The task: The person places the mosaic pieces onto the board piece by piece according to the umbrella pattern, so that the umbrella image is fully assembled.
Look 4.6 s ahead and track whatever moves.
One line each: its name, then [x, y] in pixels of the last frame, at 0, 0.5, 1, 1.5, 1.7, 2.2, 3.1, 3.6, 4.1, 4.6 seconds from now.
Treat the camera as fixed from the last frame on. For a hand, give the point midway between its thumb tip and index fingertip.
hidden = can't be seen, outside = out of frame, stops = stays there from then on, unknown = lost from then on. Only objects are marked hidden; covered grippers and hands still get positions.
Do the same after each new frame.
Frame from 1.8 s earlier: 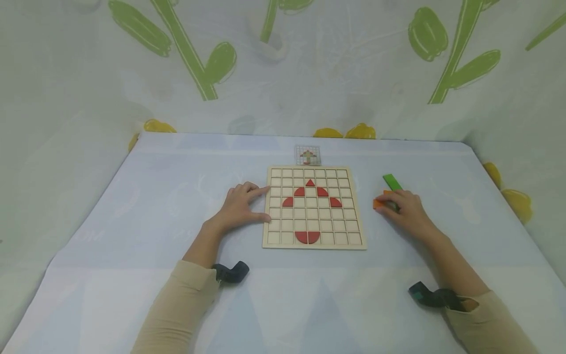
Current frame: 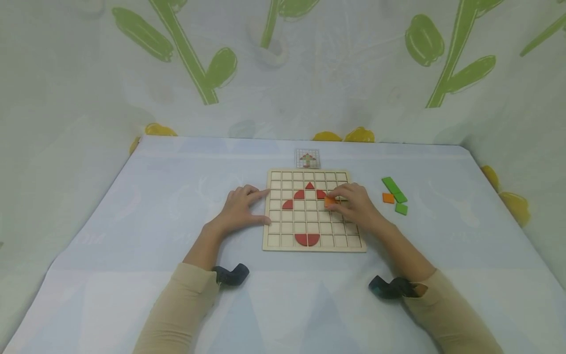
orange square tile: [330, 203] [316, 204] [311, 205] stops
right hand: [325, 204] [312, 205] [307, 206] [308, 206] [311, 206] [319, 204] [344, 201] [363, 201] [381, 200] [388, 199]

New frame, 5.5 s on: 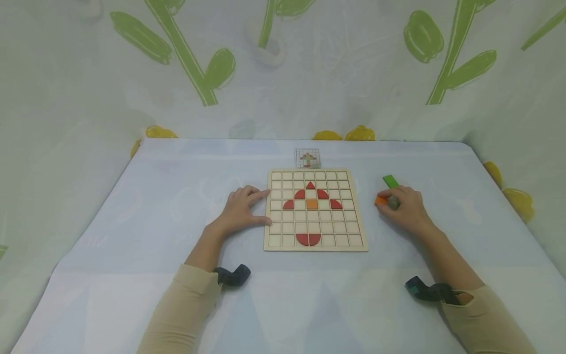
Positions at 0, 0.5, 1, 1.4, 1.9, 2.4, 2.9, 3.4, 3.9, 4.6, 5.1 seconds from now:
orange square tile: [381, 201] [371, 201] [360, 202] [351, 205] [341, 207] [332, 211] [320, 218] [315, 224] stops
right hand: [380, 201] [370, 201] [358, 203] [348, 206] [337, 209] [327, 213] [317, 222] [311, 227] [310, 230] [314, 226] [328, 223]

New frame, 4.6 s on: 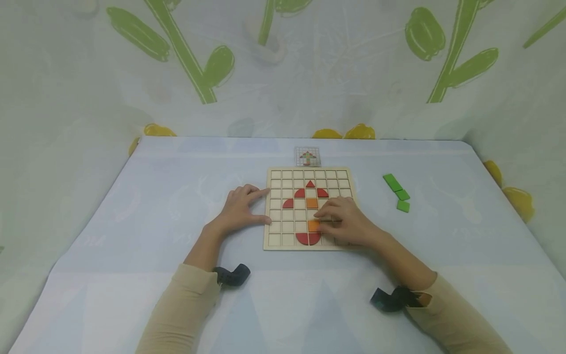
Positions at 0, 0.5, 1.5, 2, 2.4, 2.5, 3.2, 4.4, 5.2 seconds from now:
green square tile: [403, 206] [403, 206] [403, 206] [403, 206] [403, 206] [403, 206] [401, 206] [388, 198] [370, 195]
right hand: [314, 225] [327, 222] [359, 216] [381, 212] [395, 208] [396, 208] [404, 207] [390, 200] [371, 196]

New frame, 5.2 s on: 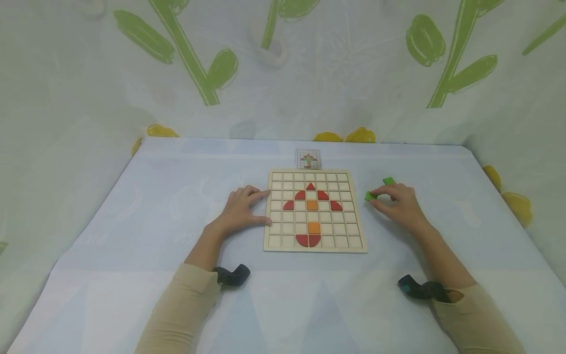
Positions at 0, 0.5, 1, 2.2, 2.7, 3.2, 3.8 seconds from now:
green square tile: [370, 198] [354, 196] [338, 195] [312, 196] stops
right hand: [371, 199] [355, 198] [338, 197] [311, 196] [310, 196] [318, 195] [333, 195]

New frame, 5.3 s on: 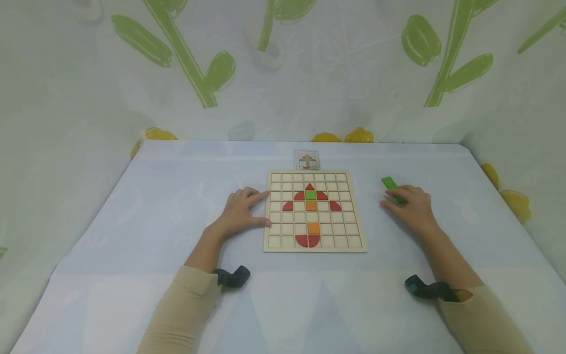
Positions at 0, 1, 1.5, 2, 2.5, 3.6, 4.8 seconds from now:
green square tile: [401, 199] [398, 196] [394, 198] [389, 198] [377, 199] [353, 199] [312, 199]
right hand: [384, 198] [399, 198] [395, 200] [391, 199] [377, 200] [352, 202] [311, 203]

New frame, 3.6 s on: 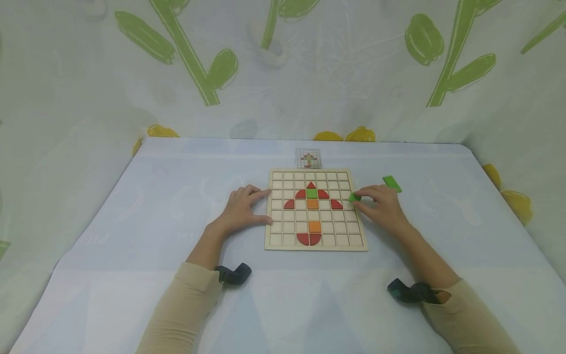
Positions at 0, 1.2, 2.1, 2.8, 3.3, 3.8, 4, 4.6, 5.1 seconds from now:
green square tile: [355, 198] [314, 197] [300, 204] stops
right hand: [353, 201] [313, 202] [297, 206] [303, 203] [312, 201] [331, 197] [338, 196] [358, 192] [377, 189]

